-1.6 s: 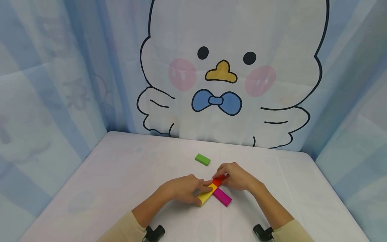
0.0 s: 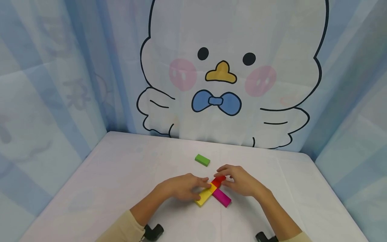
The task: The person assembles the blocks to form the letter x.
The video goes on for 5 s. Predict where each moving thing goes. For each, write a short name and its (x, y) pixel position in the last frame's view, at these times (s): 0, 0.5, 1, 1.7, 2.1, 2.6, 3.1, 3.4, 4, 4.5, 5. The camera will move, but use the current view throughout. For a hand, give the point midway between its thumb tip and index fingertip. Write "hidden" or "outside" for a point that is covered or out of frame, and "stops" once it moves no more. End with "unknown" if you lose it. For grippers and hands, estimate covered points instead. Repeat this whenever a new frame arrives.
left hand: (208, 193) (205, 188) (203, 187) (203, 187) (201, 184) (199, 169) (200, 161) (201, 160) (207, 161) stops
right hand: (219, 179) (220, 187) (220, 192) (220, 194) stops

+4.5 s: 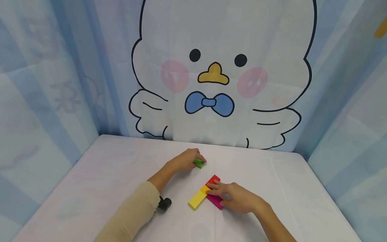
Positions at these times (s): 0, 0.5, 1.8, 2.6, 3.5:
green rectangular block: (198, 163) (197, 163) (195, 171) (195, 178) (197, 182)
left hand: (202, 163) (202, 164) (200, 173) (199, 179) (200, 183)

